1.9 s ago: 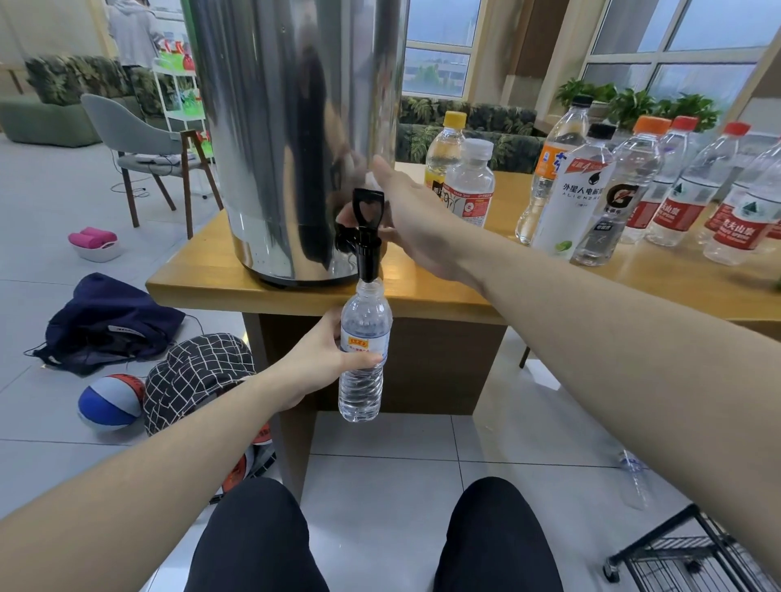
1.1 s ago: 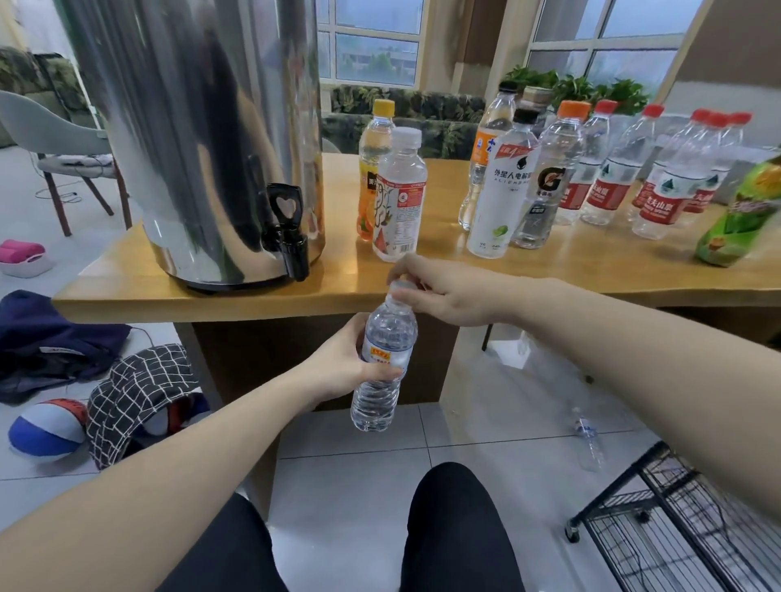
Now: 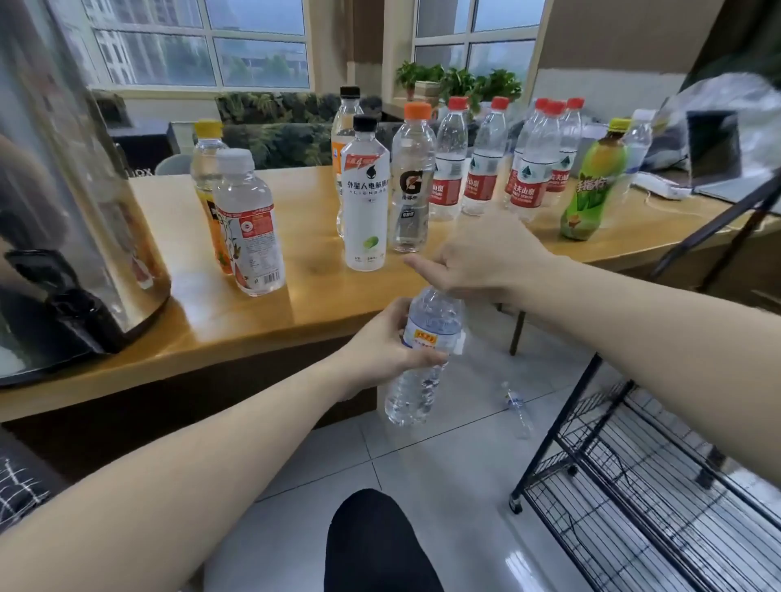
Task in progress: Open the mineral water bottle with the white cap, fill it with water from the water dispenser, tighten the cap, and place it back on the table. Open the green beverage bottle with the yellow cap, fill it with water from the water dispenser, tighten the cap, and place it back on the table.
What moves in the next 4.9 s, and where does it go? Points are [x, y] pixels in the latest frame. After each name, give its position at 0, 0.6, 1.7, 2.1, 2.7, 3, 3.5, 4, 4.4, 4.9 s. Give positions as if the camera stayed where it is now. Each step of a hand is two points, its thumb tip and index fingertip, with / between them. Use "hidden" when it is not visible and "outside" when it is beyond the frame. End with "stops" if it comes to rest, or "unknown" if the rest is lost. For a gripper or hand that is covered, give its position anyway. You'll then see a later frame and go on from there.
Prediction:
clear water bottle with blue and yellow label: [423, 354] [479, 322] [470, 194] stops
green lemon tea bottle: [594, 183] [594, 183] [594, 183] [594, 183] [594, 183] [603, 181] [575, 199] [456, 295] [328, 369] [286, 397]
yellow bottle cap: [619, 124] [619, 124] [619, 124] [619, 124] [619, 124] [626, 124] [629, 129] [501, 214] [389, 318] [320, 374]
left hand: [447, 358]/[431, 310] [502, 321]/[497, 279] [497, 196]/[461, 161] [500, 229]/[476, 200] [555, 233]/[542, 218] [550, 230]/[539, 217] [565, 231]/[541, 223] [509, 316]/[464, 265] [359, 404]/[331, 324] [301, 448]/[265, 340]
right hand: [408, 257]/[463, 275] [482, 215]/[502, 243] [511, 221]/[514, 243] [536, 239]/[547, 249] [584, 208]/[631, 198] [580, 198]/[615, 195] [553, 217]/[570, 219] [445, 356]/[455, 312] [389, 259]/[405, 309] [315, 329]/[343, 372]

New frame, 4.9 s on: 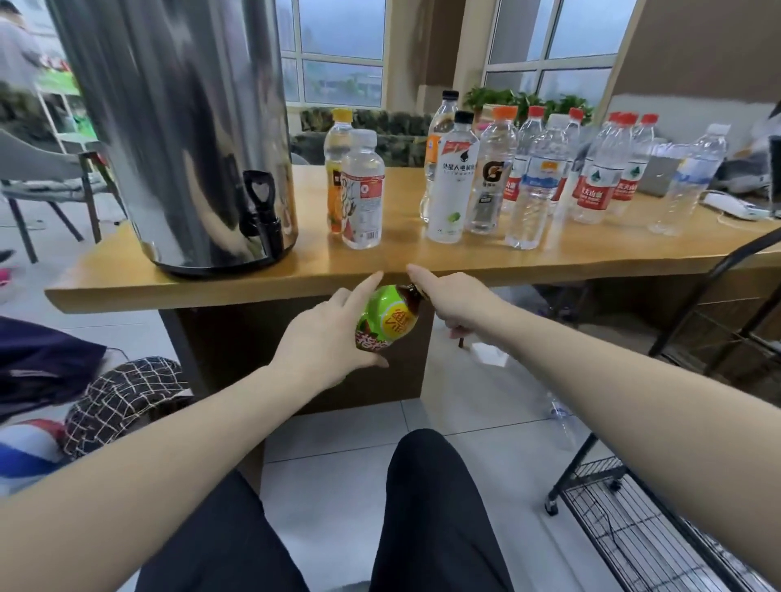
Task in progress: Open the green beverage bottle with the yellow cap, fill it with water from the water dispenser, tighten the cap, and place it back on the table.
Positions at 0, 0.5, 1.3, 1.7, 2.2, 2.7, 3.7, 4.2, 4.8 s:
green lemon tea bottle: [376, 323] [343, 358] [318, 369] [300, 359] [272, 341] [266, 322] [271, 320] stops
yellow bottle cap: [419, 289] [393, 323] [347, 336] [318, 313] [300, 238] [261, 162] [237, 191] [233, 219] [230, 221]
black dispenser tap lever: [260, 190] [260, 190] [260, 190] [260, 190] [260, 190] [260, 190] [256, 207] hidden hidden
left hand: [391, 355]/[375, 267] [349, 389]/[362, 321] [331, 398]/[326, 339] [318, 388]/[305, 332] [301, 356]/[276, 310] [297, 336]/[274, 295] stops
right hand: [413, 262]/[426, 306] [388, 321]/[406, 334] [346, 328]/[351, 328] [319, 320]/[329, 311] [307, 244]/[314, 244] [257, 148]/[264, 171] [232, 191]/[232, 191] [231, 222]/[232, 215] [227, 227]/[227, 218]

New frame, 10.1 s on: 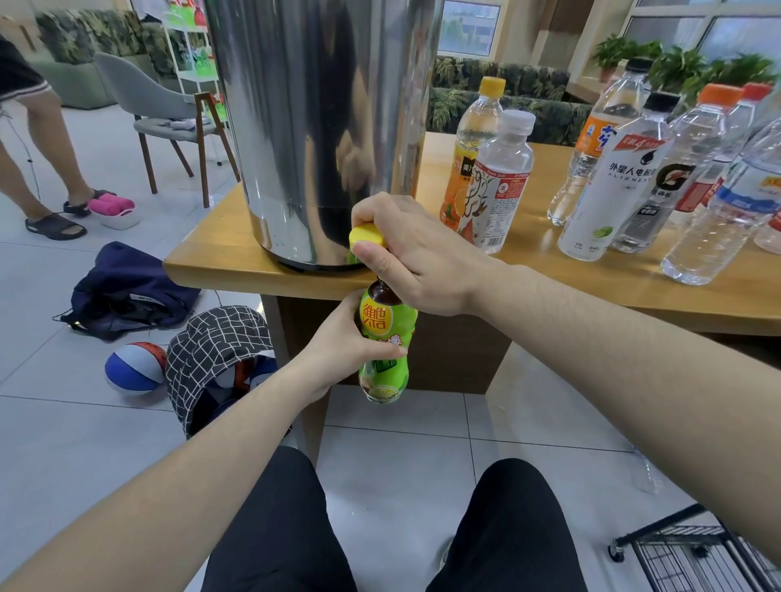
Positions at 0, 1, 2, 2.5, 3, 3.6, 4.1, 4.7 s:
right hand: [355, 239]/[353, 224] [354, 238]/[352, 224] [358, 237]/[354, 225] [365, 236]/[357, 226] [364, 233]/[357, 223] [363, 228]/[356, 225] [360, 225]/[356, 222] [358, 221]/[353, 219]

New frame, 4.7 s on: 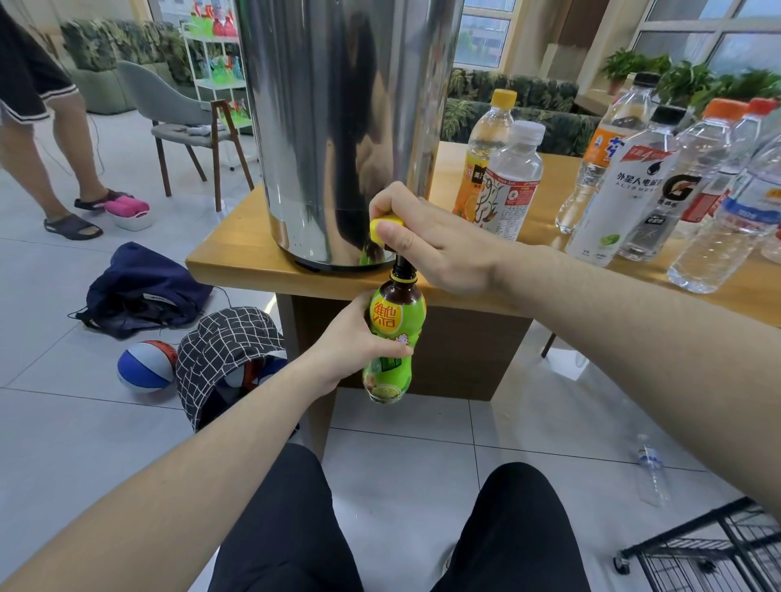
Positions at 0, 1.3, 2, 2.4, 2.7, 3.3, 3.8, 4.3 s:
green lemon tea bottle: [393, 338] [391, 343] [431, 357] [453, 355] [465, 357] [480, 356] [505, 347] [557, 347]
yellow bottle cap: [387, 228] [448, 185] [467, 255] [477, 291] [489, 298] [511, 297] [539, 295] hidden
left hand: [413, 352]/[398, 302] [411, 361]/[397, 311] [451, 381]/[434, 324] [471, 376]/[458, 319] [485, 375]/[470, 317] [496, 374]/[486, 314] [521, 365]/[512, 307] [577, 369]/[564, 309]
right hand: [376, 222]/[371, 221] [456, 161]/[416, 192] [457, 288]/[452, 287] [478, 293]/[461, 281] [483, 292]/[486, 280] [491, 273]/[521, 278] [520, 279]/[555, 278] [588, 280]/[619, 278]

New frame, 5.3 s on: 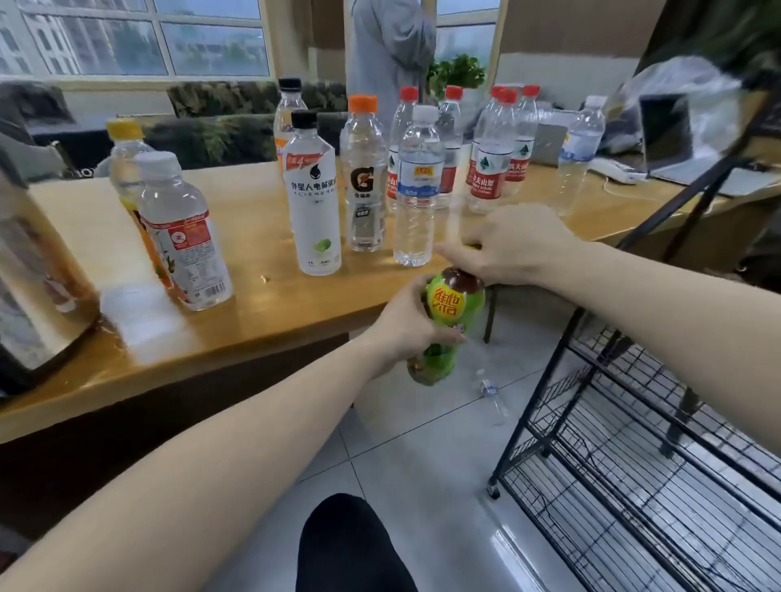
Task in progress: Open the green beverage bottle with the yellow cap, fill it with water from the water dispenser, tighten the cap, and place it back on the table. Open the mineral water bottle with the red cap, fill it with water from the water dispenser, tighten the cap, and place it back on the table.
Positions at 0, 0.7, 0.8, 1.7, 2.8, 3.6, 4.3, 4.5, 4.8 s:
green lemon tea bottle: [445, 323] [487, 288] [491, 288] [428, 333] [469, 280] [488, 190] [462, 189] stops
yellow bottle cap: hidden hidden [516, 214] [454, 270] [475, 203] [511, 122] [471, 122] stops
left hand: [468, 342]/[448, 282] [521, 295]/[484, 250] [517, 302]/[491, 254] [457, 351]/[424, 297] [494, 286]/[461, 251] [459, 325]/[449, 331] [476, 323]/[472, 325] [487, 329]/[483, 329] [499, 326]/[492, 329]
right hand: [437, 243]/[485, 256] [480, 203]/[522, 227] [484, 205]/[510, 222] [419, 263]/[466, 284] [450, 259]/[473, 228] [477, 172]/[505, 147] [504, 205]/[506, 202] [488, 219]/[508, 207] unknown

